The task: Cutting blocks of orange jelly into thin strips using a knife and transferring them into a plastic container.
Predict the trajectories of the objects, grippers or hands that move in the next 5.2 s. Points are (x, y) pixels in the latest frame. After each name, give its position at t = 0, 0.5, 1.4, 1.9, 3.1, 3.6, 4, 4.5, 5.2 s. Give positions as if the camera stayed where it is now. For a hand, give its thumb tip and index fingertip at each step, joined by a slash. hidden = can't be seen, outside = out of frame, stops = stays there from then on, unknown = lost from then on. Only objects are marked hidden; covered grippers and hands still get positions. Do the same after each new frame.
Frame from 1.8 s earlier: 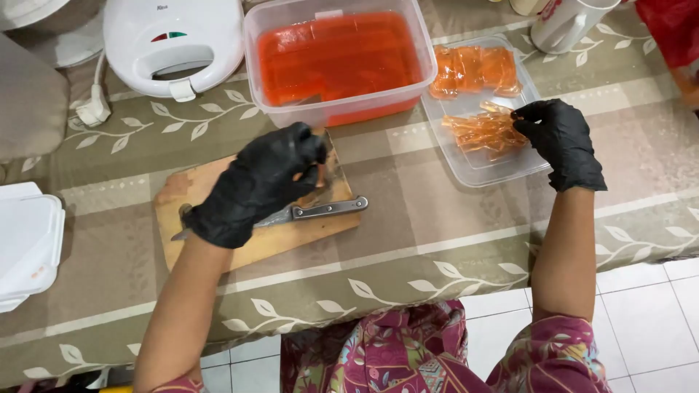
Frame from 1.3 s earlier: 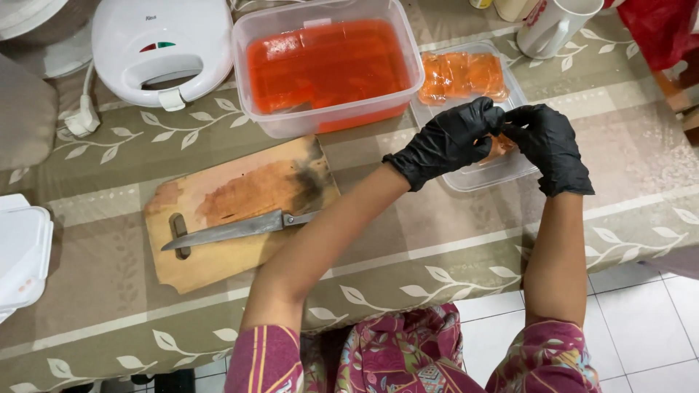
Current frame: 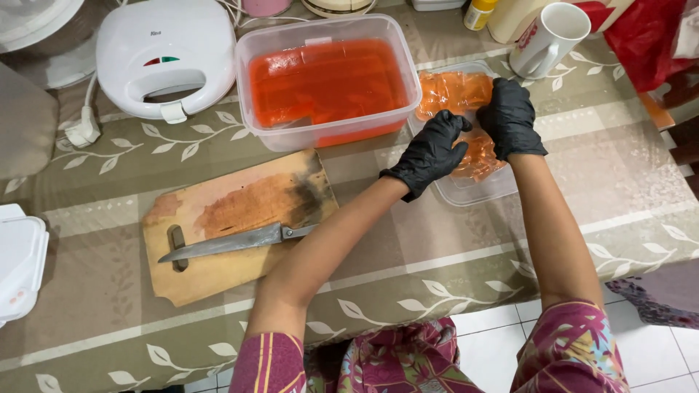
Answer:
steel kitchen knife: (255, 237) (255, 237) (255, 237) (255, 237) (255, 237) (255, 243) (251, 237) (261, 185) (270, 186)
orange jelly block: (479, 92) (482, 94) (233, 213) (212, 230) (244, 216) (231, 220) (231, 220) (230, 218) (240, 212)
left hand: (469, 144)/(466, 120) (462, 145)/(463, 128) (223, 202)/(216, 167) (193, 217)/(204, 202) (242, 230)/(224, 189) (138, 193)/(119, 181) (93, 194)/(64, 187) (277, 236)/(258, 219) (292, 238)/(259, 210)
right hand: (480, 111)/(495, 87) (492, 97)/(493, 93) (253, 203)/(248, 194) (218, 219)/(217, 209) (258, 223)/(243, 196) (282, 252)/(262, 234) (279, 233)/(260, 232) (279, 184)/(264, 176) (290, 182)/(272, 180)

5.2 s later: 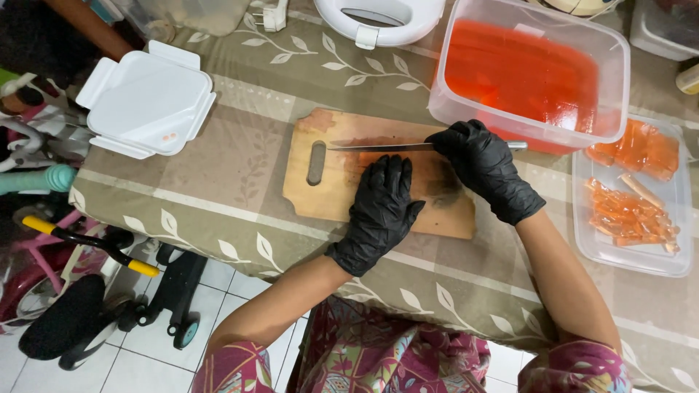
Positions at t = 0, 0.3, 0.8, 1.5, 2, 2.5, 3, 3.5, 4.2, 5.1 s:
steel kitchen knife: (423, 146) (422, 147) (422, 148) (419, 148) (412, 149) (443, 151) (441, 150) (434, 156) (428, 157) (444, 155)
right hand: (448, 151)/(434, 141) (449, 156)/(435, 143) (444, 161)/(436, 143) (443, 160)/(430, 143) (428, 157)/(421, 149) (459, 158)/(452, 149) (462, 157)/(450, 149) (455, 164)/(446, 154) (442, 171)/(441, 156) (458, 164)/(454, 156)

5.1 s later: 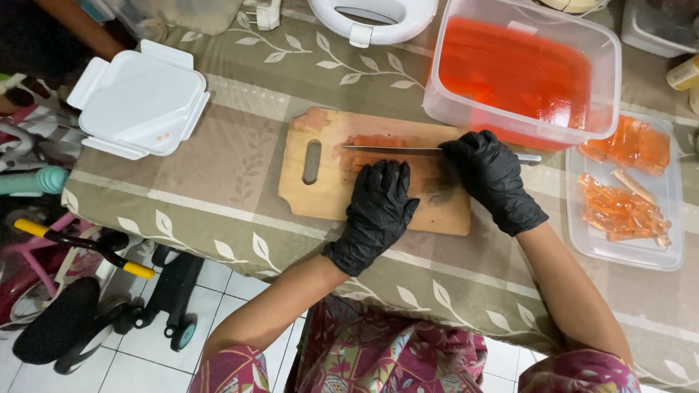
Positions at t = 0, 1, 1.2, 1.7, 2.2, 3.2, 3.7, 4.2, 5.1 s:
steel kitchen knife: (439, 152) (426, 162) (422, 161) (414, 161) (434, 161) (448, 168) (477, 188) (526, 193) (489, 213)
wooden cutting board: (376, 171) (376, 171) (376, 171) (376, 171) (376, 171) (380, 172) (412, 188) (460, 190) (473, 188)
orange jelly block: (378, 153) (378, 153) (377, 153) (377, 153) (377, 152) (461, 171) stops
left hand: (417, 199)/(408, 166) (413, 205)/(402, 168) (415, 205)/(402, 168) (422, 206)/(401, 167) (415, 208)/(403, 169) (321, 149)/(289, 130) (353, 165)/(328, 139) (399, 171)/(381, 143) (448, 142)/(447, 113)
right hand: (453, 161)/(449, 153) (445, 175)/(437, 161) (439, 172)/(431, 160) (426, 166)/(417, 157) (446, 171)/(447, 158) (476, 189)/(472, 168) (505, 209)/(506, 190) (546, 214)/(549, 202) (498, 216)/(507, 211)

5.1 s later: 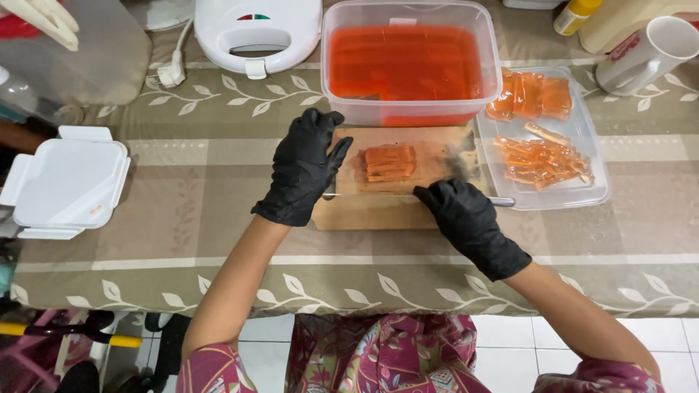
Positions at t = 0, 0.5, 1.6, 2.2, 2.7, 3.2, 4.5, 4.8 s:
steel kitchen knife: (413, 196) (399, 196) stops
left hand: (350, 143)/(341, 118) (389, 159)/(383, 134) (382, 149)/(370, 133) (401, 149)/(401, 136) (371, 144)/(367, 147) (334, 132)/(342, 138) (363, 154)/(364, 158) (376, 148)/(379, 150)
right hand: (420, 198)/(427, 191) (413, 207)/(397, 189) (384, 157)/(383, 143) (438, 152)/(437, 142) (554, 134)/(555, 133) (559, 143)/(561, 137) (441, 166)/(411, 161) (407, 171)/(402, 156)

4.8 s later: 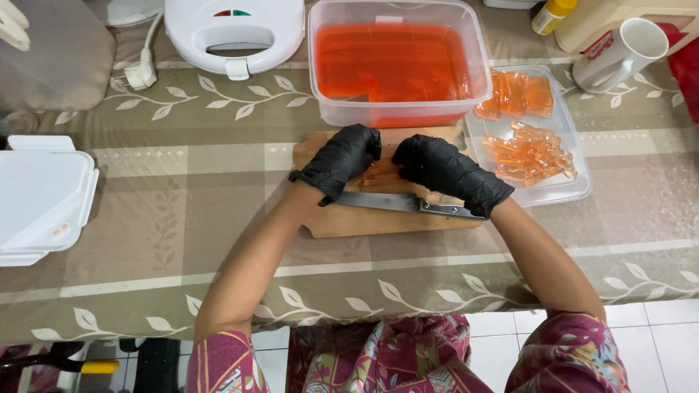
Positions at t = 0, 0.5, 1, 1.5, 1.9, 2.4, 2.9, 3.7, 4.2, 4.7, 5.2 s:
orange jelly block: (382, 171) (382, 173) (386, 176) (386, 176) (386, 176) (386, 176) (384, 177) (382, 177) (405, 159) (500, 154) (532, 150)
left hand: (369, 151)/(373, 153) (391, 142)/(389, 136) (401, 135)/(406, 130) (479, 145)/(487, 144) (520, 154)/(523, 146) (498, 154)/(502, 137) (470, 141)/(477, 130) (373, 181)/(373, 152) (408, 166)/(404, 127) (496, 156)/(498, 136) (495, 142)/(501, 117)
right hand: (402, 174)/(396, 159) (394, 176)/(392, 159) (499, 152)/(493, 140) (562, 149)/(555, 137) (555, 156)/(557, 146) (556, 153)/(557, 141) (541, 139)/(544, 123) (380, 184)/(383, 163) (409, 172)/(414, 165) (523, 158)/(517, 146) (540, 160)/(545, 153)

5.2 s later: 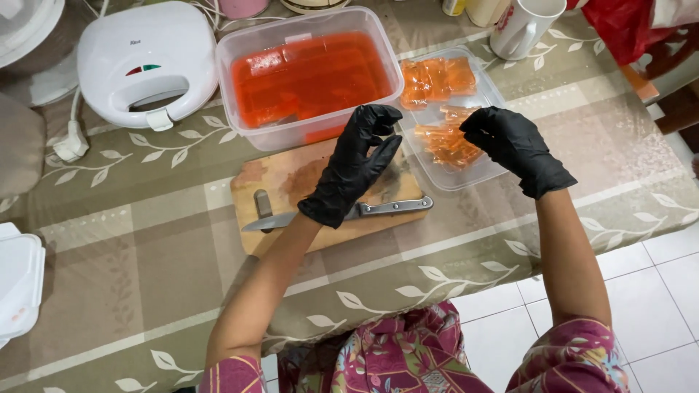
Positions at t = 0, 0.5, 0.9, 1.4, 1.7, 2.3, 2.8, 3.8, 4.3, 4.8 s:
orange jelly block: (460, 76) (460, 76) (460, 76) (462, 74) (463, 74) (463, 73) (461, 69) (306, 188) (321, 183) (316, 181)
left hand: (401, 136)/(398, 112) (399, 135)/(400, 115) (431, 139)/(436, 125) (447, 134)/(450, 121) (445, 137)/(448, 122) (439, 141)/(441, 128) (386, 163)/(394, 151) (286, 181)/(282, 164) (310, 178)/(301, 169) (295, 171)/(284, 167)
right hand: (462, 140)/(466, 132) (472, 123)/(475, 114) (469, 69)/(478, 61) (451, 70)/(470, 75) (446, 72)/(466, 75) (459, 62)/(462, 68) (469, 60)/(460, 63) (315, 187)/(311, 188) (370, 149)/(343, 142) (349, 164)/(318, 168)

